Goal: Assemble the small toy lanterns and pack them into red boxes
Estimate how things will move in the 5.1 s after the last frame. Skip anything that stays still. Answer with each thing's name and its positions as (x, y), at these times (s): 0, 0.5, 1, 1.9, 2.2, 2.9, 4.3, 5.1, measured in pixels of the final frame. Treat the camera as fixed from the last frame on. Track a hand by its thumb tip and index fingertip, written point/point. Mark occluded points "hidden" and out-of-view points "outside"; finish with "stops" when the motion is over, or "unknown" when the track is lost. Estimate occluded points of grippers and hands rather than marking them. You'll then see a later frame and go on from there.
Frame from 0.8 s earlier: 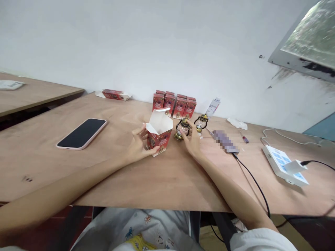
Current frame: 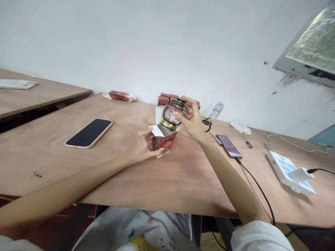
red lantern box: (164, 141) (164, 141) (166, 139) (167, 142) (168, 141) (165, 141) (149, 123) hidden
black and gold toy lantern: (174, 115) (168, 130) (165, 133) (167, 135) (169, 135) hidden hidden hidden
left hand: (163, 150)/(153, 128) (161, 150)/(153, 130) (161, 150)/(154, 123) (159, 149)/(164, 131) (162, 153)/(158, 125) (163, 151)/(155, 121) (152, 132)/(139, 111) (157, 147)/(162, 141)
right hand: (174, 115)/(179, 99) (167, 130)/(167, 128) (177, 123)/(169, 123) (172, 122)/(174, 116) (175, 119)/(177, 114) (170, 129)/(169, 127) (164, 139)/(166, 125) unknown

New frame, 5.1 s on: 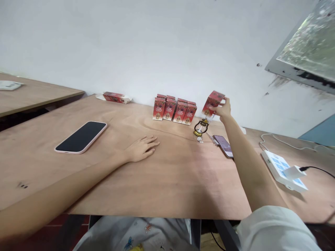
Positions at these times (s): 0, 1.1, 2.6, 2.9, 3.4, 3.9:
black and gold toy lantern: (201, 128) (201, 128) hidden (155, 147) stops
small white battery cover: (199, 139) (199, 139) (199, 139) (199, 139) (186, 144) (171, 148)
left hand: (154, 150)/(160, 143) (154, 150)/(159, 144) (160, 153)/(160, 129) (159, 154)/(158, 136) (156, 154)/(160, 140) (155, 151)/(158, 137)

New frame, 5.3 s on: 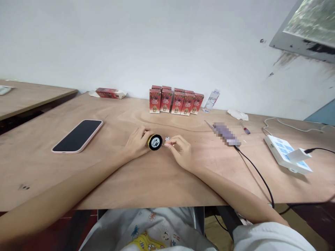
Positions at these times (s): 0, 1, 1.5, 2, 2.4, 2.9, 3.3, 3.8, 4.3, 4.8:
left hand: (153, 141)/(154, 135) (157, 143)/(154, 132) (158, 146)/(155, 136) (161, 147)/(158, 139) (159, 145)/(156, 137) (158, 144)/(157, 137) (159, 144)/(157, 137) (163, 146)/(159, 139) (160, 144)/(157, 138) (153, 137)/(150, 130)
right hand: (167, 143)/(166, 145) (173, 139)/(170, 141) (170, 143)/(170, 144) (162, 148)/(161, 151) (172, 142)/(166, 139) (178, 140)/(174, 140) (177, 141)/(176, 141) (163, 147)/(163, 150) (161, 153)/(156, 148) (172, 142)/(169, 136)

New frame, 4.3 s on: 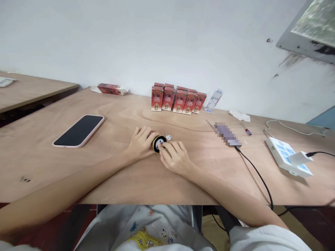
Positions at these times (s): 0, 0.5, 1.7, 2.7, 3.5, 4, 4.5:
black and gold toy lantern: (158, 144) (152, 134) (159, 141) (159, 144) (154, 140) (153, 136) (149, 129)
small white battery cover: (169, 137) (169, 137) (163, 141) (161, 144) (156, 141) (154, 137) (150, 129)
left hand: (161, 142)/(158, 136) (154, 135)/(151, 128) (160, 141)/(158, 134) (162, 144)/(160, 137) (157, 138)/(155, 133) (157, 137)/(153, 127) (153, 133)/(152, 128)
right hand: (161, 151)/(157, 146) (173, 140)/(170, 135) (166, 141)/(165, 139) (163, 144)/(164, 147) (161, 151)/(153, 141) (173, 143)/(171, 141) (174, 143)/(171, 143)

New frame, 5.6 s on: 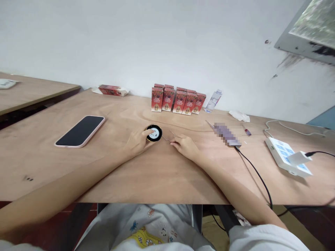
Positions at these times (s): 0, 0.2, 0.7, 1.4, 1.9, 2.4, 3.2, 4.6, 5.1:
black and gold toy lantern: (153, 133) (156, 138) (159, 143) (159, 143) (157, 138) (158, 141) (160, 145) (148, 128) (146, 127)
small white battery cover: (154, 133) (157, 138) (161, 144) (162, 143) (159, 139) (160, 141) (162, 145) hidden hidden
left hand: (157, 139)/(154, 131) (158, 141)/(157, 132) (160, 144)/(162, 136) (160, 144)/(162, 135) (157, 139)/(159, 131) (159, 142)/(160, 133) (162, 147)/(164, 137) (144, 121)/(142, 118) (140, 121)/(139, 122)
right hand: (172, 143)/(170, 144) (173, 143)/(170, 144) (166, 146)/(162, 148) (167, 146)/(163, 147) (169, 145)/(168, 147) (171, 145)/(167, 146) (166, 151)/(169, 150) (169, 143)/(167, 135) (170, 141)/(164, 139)

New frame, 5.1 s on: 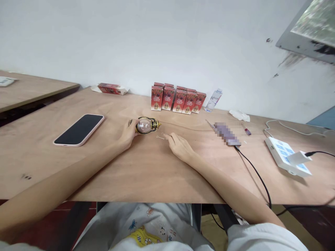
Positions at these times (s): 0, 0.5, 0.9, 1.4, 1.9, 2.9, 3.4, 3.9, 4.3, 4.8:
black and gold toy lantern: (146, 125) (148, 127) (150, 130) (151, 130) (151, 132) (151, 131) (151, 131) (151, 131) (153, 137) (152, 136)
thin wire lantern handle: (163, 137) (168, 136) (169, 136) (169, 136) (170, 136) (170, 136) (171, 136) (170, 136) (168, 140) (169, 140)
left hand: (140, 120)/(138, 121) (142, 121)/(141, 123) (146, 123)/(146, 125) (147, 123)/(147, 125) (148, 123)/(148, 125) (147, 123)/(147, 125) (148, 123)/(148, 125) (147, 122)/(149, 125) (151, 126)/(152, 129) (151, 125)/(152, 128)
right hand: (170, 140)/(164, 138) (173, 134)/(171, 135) (174, 133)/(172, 135) (174, 134)/(171, 136) (175, 133)/(172, 135) (175, 134)/(172, 136) (175, 133)/(173, 135) (176, 132)/(174, 134) (173, 137)/(168, 137) (173, 137)/(167, 136)

